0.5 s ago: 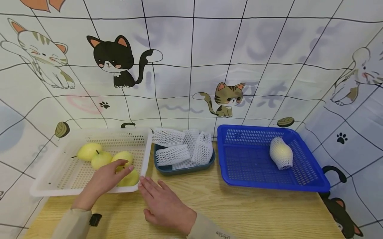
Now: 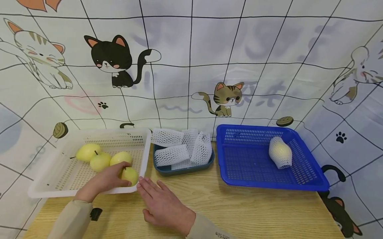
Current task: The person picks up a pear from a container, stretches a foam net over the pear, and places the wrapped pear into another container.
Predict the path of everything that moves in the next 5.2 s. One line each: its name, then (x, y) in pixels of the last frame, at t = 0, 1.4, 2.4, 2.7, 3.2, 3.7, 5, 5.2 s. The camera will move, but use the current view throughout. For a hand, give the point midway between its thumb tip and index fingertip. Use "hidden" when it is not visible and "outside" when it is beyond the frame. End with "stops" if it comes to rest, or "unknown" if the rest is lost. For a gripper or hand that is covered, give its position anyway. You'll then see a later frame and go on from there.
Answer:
yellow pear: (129, 176) (121, 164) (150, 170) (165, 183) (184, 195) (190, 199) stops
left hand: (133, 176) (128, 163) (155, 170) (171, 183) (190, 196) (195, 199) (178, 181) (178, 181)

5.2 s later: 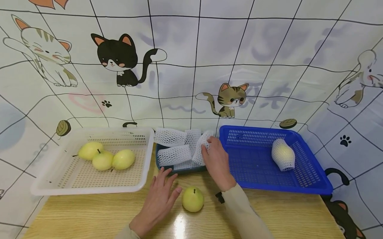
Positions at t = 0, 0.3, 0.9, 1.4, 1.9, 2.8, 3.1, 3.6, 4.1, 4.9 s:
white foam net: (202, 147) (203, 150) (203, 159) (198, 164) (195, 171) (198, 197) (189, 198) (187, 195) (188, 193) (195, 192)
left hand: (181, 182) (181, 180) (188, 172) (190, 173) (188, 168) (194, 172) (193, 172) (192, 174) (191, 180) (186, 182)
right hand: (208, 143) (211, 146) (212, 161) (206, 173) (202, 183) (203, 171) (199, 174) (206, 177) (211, 173) (207, 178)

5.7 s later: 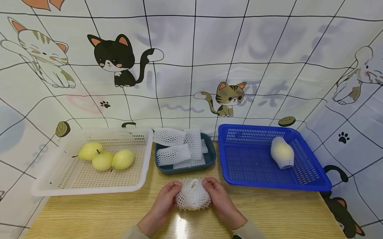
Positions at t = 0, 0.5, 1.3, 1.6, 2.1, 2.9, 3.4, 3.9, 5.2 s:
left hand: (185, 185) (184, 188) (184, 189) (183, 190) (183, 191) (185, 196) (183, 196) (183, 197) (195, 199)
right hand: (204, 182) (204, 186) (205, 187) (204, 188) (205, 189) (204, 193) (204, 194) (206, 193) (199, 199)

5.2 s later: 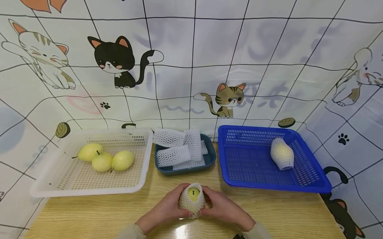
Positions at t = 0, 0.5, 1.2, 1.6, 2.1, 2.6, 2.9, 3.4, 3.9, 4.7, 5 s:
yellow pear: (193, 200) (193, 192) (188, 183) (189, 183) (191, 184) (193, 186) (194, 187) (198, 186) (202, 185) (241, 167) (255, 157)
white foam net: (193, 201) (192, 193) (188, 183) (190, 184) (191, 184) (194, 186) (195, 187) (199, 186) (203, 185) (242, 167) (256, 157)
left hand: (195, 200) (193, 188) (187, 176) (188, 176) (189, 177) (193, 178) (195, 178) (196, 176) (196, 172) (226, 191) (235, 196)
right hand: (198, 200) (203, 189) (204, 196) (203, 195) (201, 202) (210, 180) (207, 181) (208, 181) (209, 180) (248, 163) (261, 152)

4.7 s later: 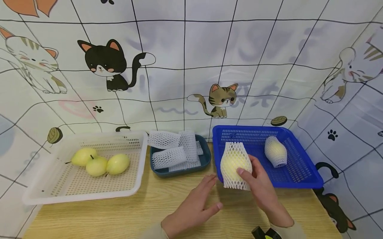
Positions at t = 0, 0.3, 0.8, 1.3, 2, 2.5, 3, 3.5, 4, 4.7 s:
yellow pear: (235, 166) (248, 155) (257, 146) (257, 148) (256, 151) stops
white foam net: (235, 166) (248, 155) (257, 146) (257, 148) (255, 151) stops
left hand: (221, 190) (230, 195) stops
right hand: (242, 162) (254, 150) (259, 140) (258, 145) (257, 150) (258, 137) (250, 148) (236, 155) (204, 172) (149, 197)

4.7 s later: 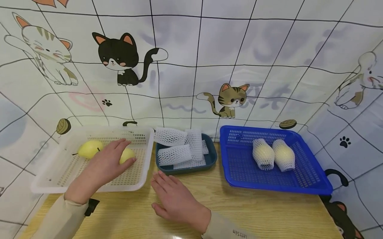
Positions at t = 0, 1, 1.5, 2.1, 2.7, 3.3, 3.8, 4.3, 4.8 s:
yellow pear: (127, 157) (127, 157) (125, 160) (127, 158) (128, 156) (127, 149) (141, 143) (157, 149) (176, 175)
left hand: (135, 151) (137, 149) (138, 158) (131, 162) (131, 158) (133, 149) (144, 142) (163, 145) (177, 163)
right hand: (154, 193) (143, 198) unknown

